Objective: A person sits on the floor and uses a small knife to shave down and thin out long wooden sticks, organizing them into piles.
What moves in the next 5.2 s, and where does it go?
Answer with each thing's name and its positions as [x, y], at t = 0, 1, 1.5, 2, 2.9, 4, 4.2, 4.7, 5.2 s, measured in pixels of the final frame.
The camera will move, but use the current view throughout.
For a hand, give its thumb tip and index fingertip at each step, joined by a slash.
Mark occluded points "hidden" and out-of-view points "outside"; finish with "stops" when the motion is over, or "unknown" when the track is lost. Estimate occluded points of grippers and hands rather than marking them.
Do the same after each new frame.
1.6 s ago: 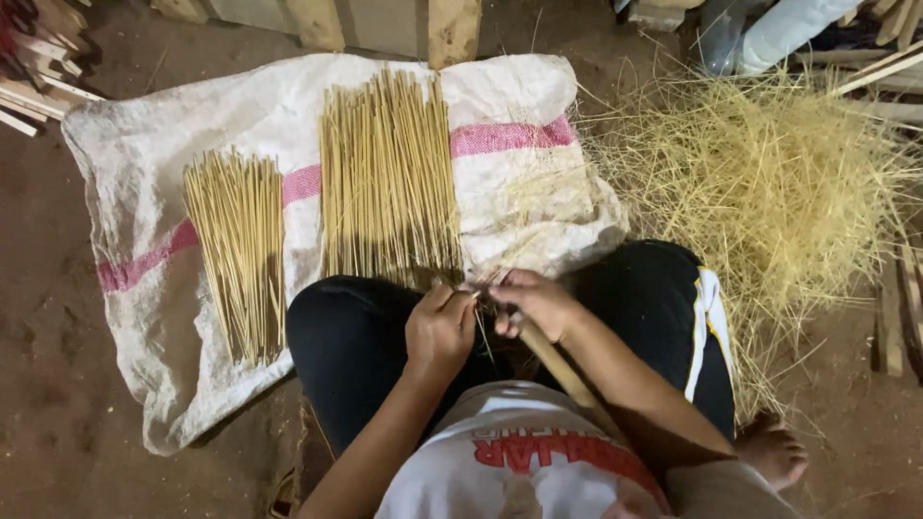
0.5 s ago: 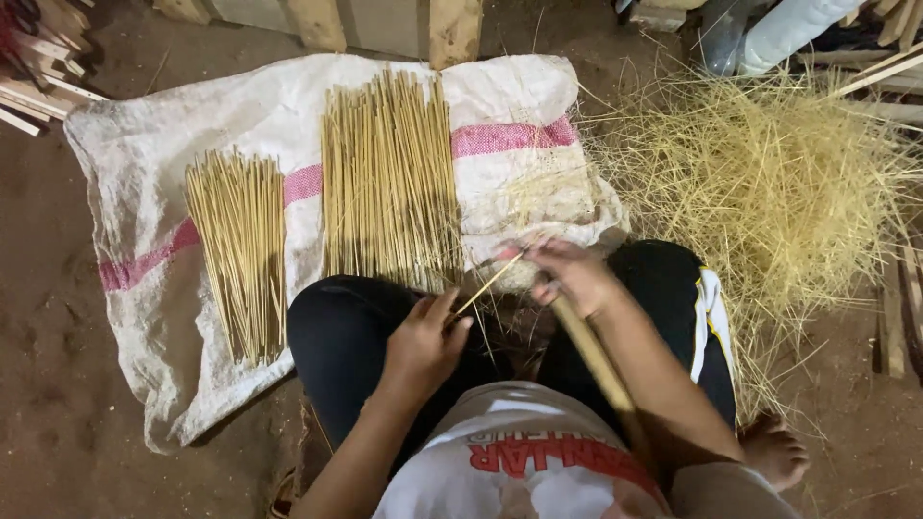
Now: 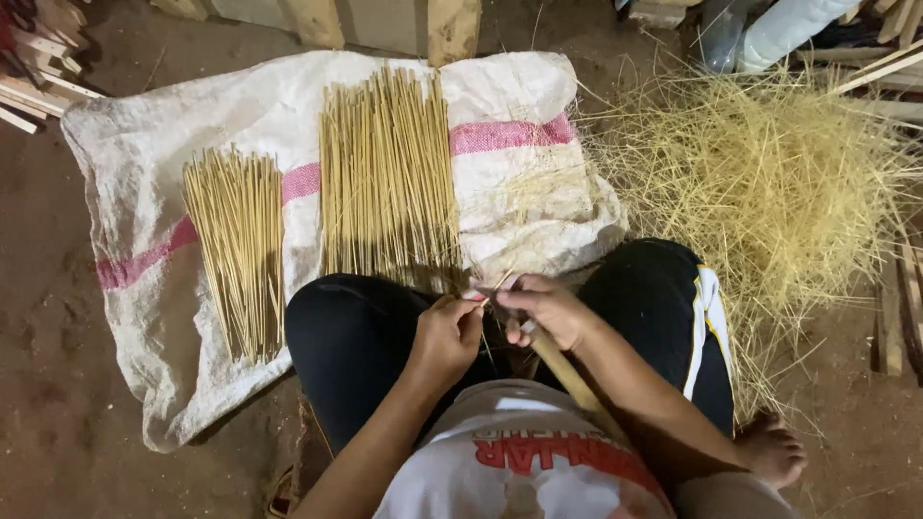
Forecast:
knife with long wooden handle: [560, 366] [657, 340] [627, 354] [610, 354] [619, 329] [583, 367] [587, 356] [607, 341] [622, 332]
thin wooden stick: [487, 296] [550, 236] [532, 272] [513, 276] [506, 290] [497, 305] [495, 306] [494, 298] [486, 303]
left hand: [481, 312]/[480, 306] [449, 238]/[475, 238] [521, 280]/[524, 271] [482, 315]/[483, 312] [477, 322]/[483, 315] [478, 330]/[491, 321] [470, 337]/[485, 327] [475, 323]/[477, 319] [469, 326]/[470, 324]
right hand: [503, 295]/[510, 296] [642, 232]/[647, 235] [586, 247]/[589, 249] [559, 239]/[553, 244] [566, 214]/[560, 217] [517, 278]/[502, 278] [526, 271]/[518, 270] [556, 238]/[565, 240] [582, 227]/[587, 235]

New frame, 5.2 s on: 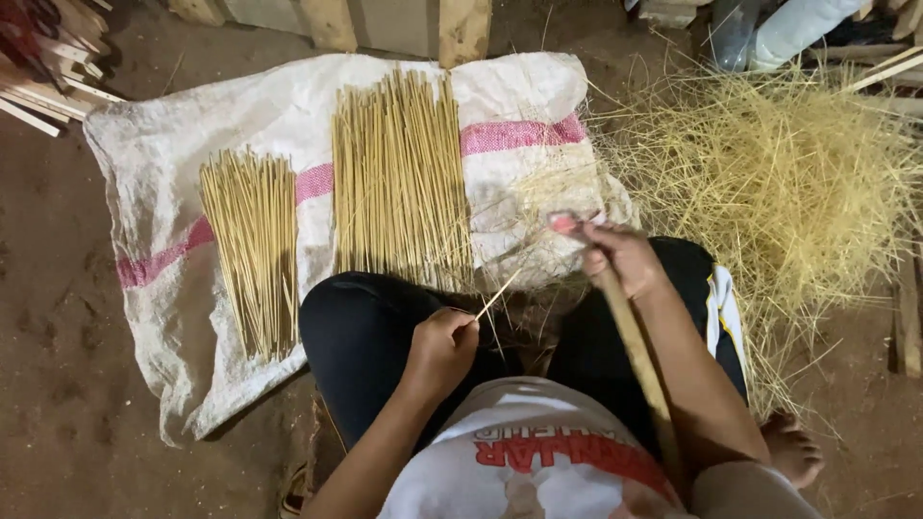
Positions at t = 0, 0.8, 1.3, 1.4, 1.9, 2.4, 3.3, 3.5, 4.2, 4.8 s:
knife with long wooden handle: [627, 329] [597, 348] [581, 357] [557, 371] [612, 343] [622, 337] [594, 342] [626, 325] [446, 273] [434, 293]
thin wooden stick: [490, 301] [462, 329] [497, 298] [478, 298] [504, 277] [496, 290] [474, 296] [481, 294] [313, 272] [289, 261]
left hand: [474, 325]/[475, 323] [479, 301]/[486, 303] [480, 318]/[488, 335] [475, 310]/[480, 314] [468, 315]/[471, 311] [451, 328]/[458, 326] [448, 320]/[453, 315] [432, 337]/[436, 335] [307, 302]/[309, 296] [295, 279]/[285, 276]
right hand: [586, 225]/[591, 232] [601, 201]/[516, 235] [527, 264]/[519, 270] [491, 302]/[499, 306] [562, 225]/[561, 237] [562, 241]/[567, 247] [530, 252]/[538, 252] [577, 225]/[580, 227] [327, 198]/[329, 194] [359, 213]/[350, 215]

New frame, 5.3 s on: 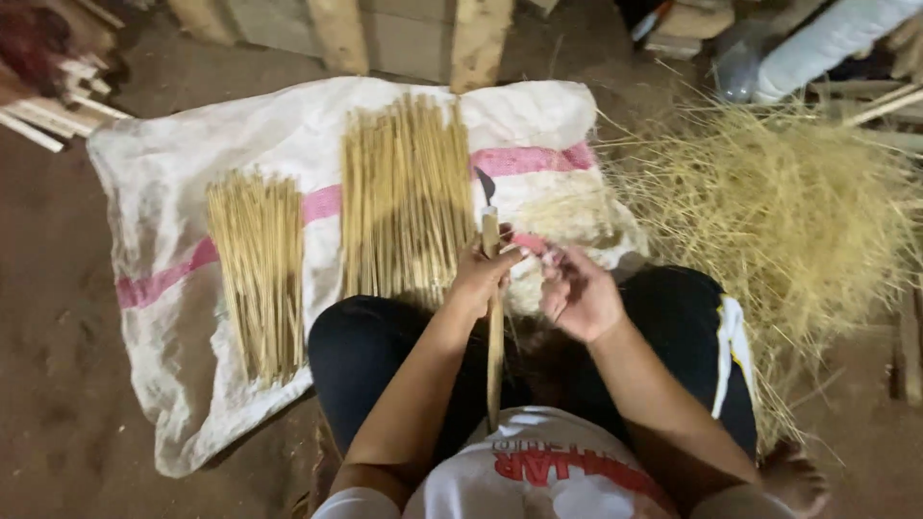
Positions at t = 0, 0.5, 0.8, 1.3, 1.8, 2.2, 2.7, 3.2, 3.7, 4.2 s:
knife with long wooden handle: [495, 296] [536, 308] [616, 288] [650, 228] [917, 140] [732, 353] [656, 367] [656, 377] [649, 374] [636, 380]
thin wooden stick: hidden hidden hidden hidden hidden hidden hidden [435, 143] [546, 298] [550, 298]
small clump of wood shavings: [565, 218] [565, 218] [565, 218] [541, 303] [769, 189] hidden hidden hidden hidden hidden
left hand: [523, 251]/[508, 238] [560, 284]/[553, 279] [566, 299]/[549, 276] [561, 315]/[548, 314] [720, 229]/[778, 157] [467, 241]/[457, 240] [455, 226]/[452, 230] [465, 217]/[460, 215] [511, 328]/[515, 322] [510, 334]/[511, 324]
right hand: [574, 246]/[557, 256] [619, 238]/[610, 243] [643, 196]/[636, 208] [579, 235]/[578, 223] [915, 155]/outside [688, 261]/[667, 247] [621, 283]/[622, 298] [610, 290]/[613, 293] [606, 276]/[609, 275] [584, 282]/[594, 284]

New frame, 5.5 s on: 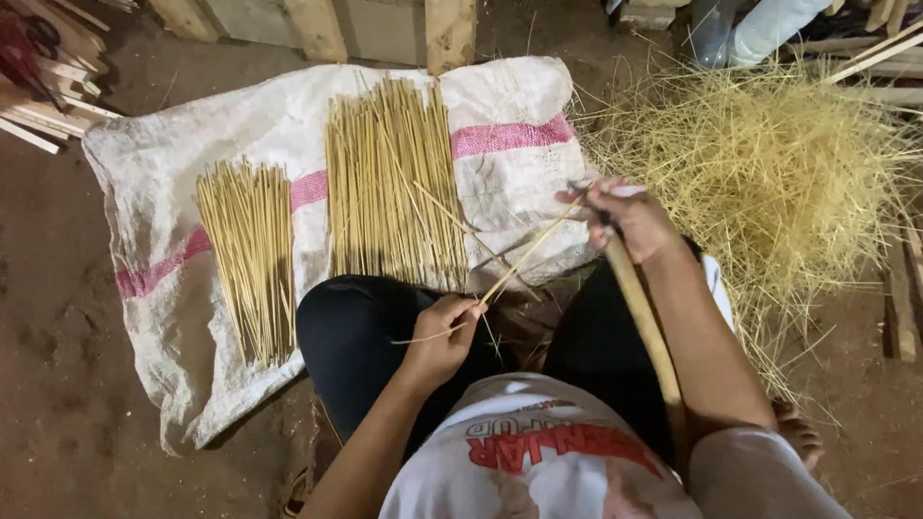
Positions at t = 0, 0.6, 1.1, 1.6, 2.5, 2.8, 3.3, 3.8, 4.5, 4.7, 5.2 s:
knife with long wooden handle: [639, 307] [566, 366] [607, 341] [660, 291] [595, 339] [638, 311] [637, 308] [638, 306] [609, 334] [575, 359] [625, 336]
thin wooden stick: [522, 259] [524, 245] [521, 252] [516, 260] [520, 247] [513, 261] [508, 266] [508, 269] [506, 278] [494, 291] [517, 291]
right hand: [588, 188]/[593, 190] [503, 297]/[509, 299] [559, 240]/[562, 248] [626, 167]/[611, 167] [529, 251]/[536, 254] [606, 192]/[613, 195] [592, 199]/[581, 188] [597, 194]/[610, 195] [556, 235]/[565, 236] [504, 278]/[514, 275] [580, 228]/[576, 222]

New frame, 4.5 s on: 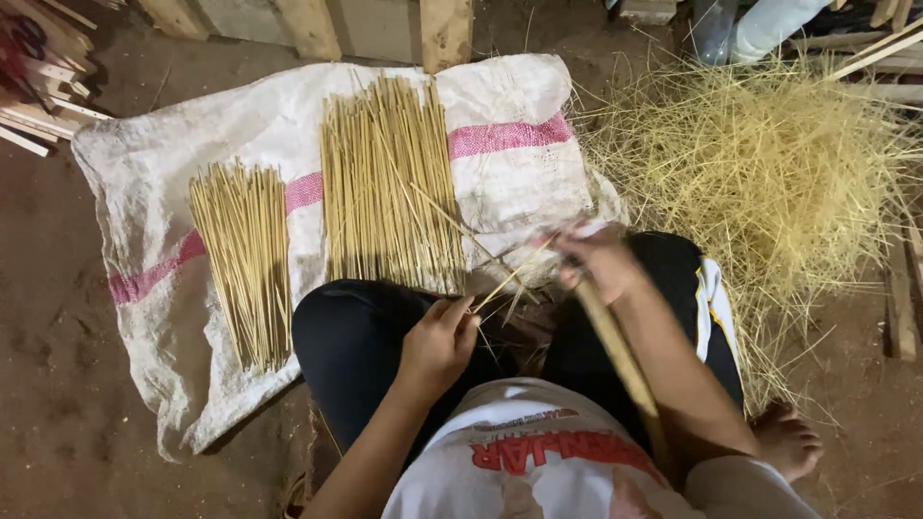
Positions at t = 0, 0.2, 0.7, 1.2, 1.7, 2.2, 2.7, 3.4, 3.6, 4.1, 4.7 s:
knife with long wooden handle: [610, 337] [576, 363] [627, 339] [622, 351] [620, 341] [613, 327] [617, 325] [593, 339] [645, 312] [631, 322] [592, 352]
thin wooden stick: [506, 281] [493, 294] [517, 294] [448, 268] [514, 272] [506, 277] [516, 273] [495, 273] [502, 267] [491, 293] [500, 284]
left hand: [476, 321]/[471, 299] [481, 313]/[482, 306] [491, 316]/[498, 313] [434, 278]/[437, 276] [432, 308]/[438, 293] [480, 320]/[480, 311] [480, 324]/[484, 322] [459, 322]/[461, 320] [455, 328]/[458, 328] [462, 332]/[467, 335] [467, 327]/[475, 319]
right hand: [557, 237]/[565, 238] [504, 281]/[514, 277] [581, 231]/[577, 224] [599, 214]/[554, 240] [575, 243]/[572, 242] [567, 229]/[570, 233] [562, 215]/[562, 217] [529, 253]/[525, 251] [596, 192]/[579, 182] [582, 215]/[565, 201] [542, 255]/[544, 259]

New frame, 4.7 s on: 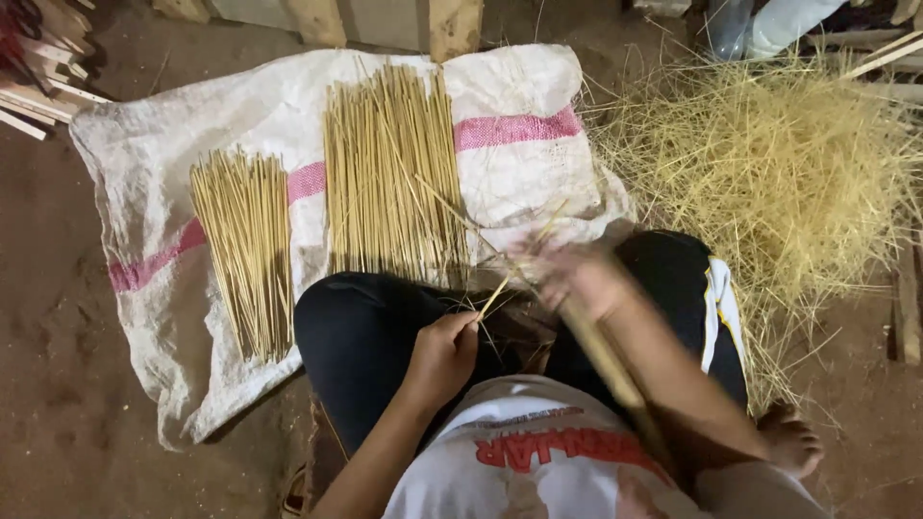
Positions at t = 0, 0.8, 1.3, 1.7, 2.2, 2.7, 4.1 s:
knife with long wooden handle: [598, 350] [630, 314] [607, 327] [656, 305] [617, 319] [596, 339] [641, 307]
left hand: [472, 325]/[480, 316] [463, 333]/[478, 332] [466, 335]/[485, 319] [466, 329]/[491, 321] [459, 338]/[481, 332] [467, 319]/[476, 312] [448, 338]/[455, 335]
right hand: [549, 251]/[551, 255] [569, 209]/[567, 213] [536, 232]/[541, 244] [627, 181]/[605, 183] [554, 215]/[555, 221] [533, 245]/[543, 253] [604, 209]/[613, 215]

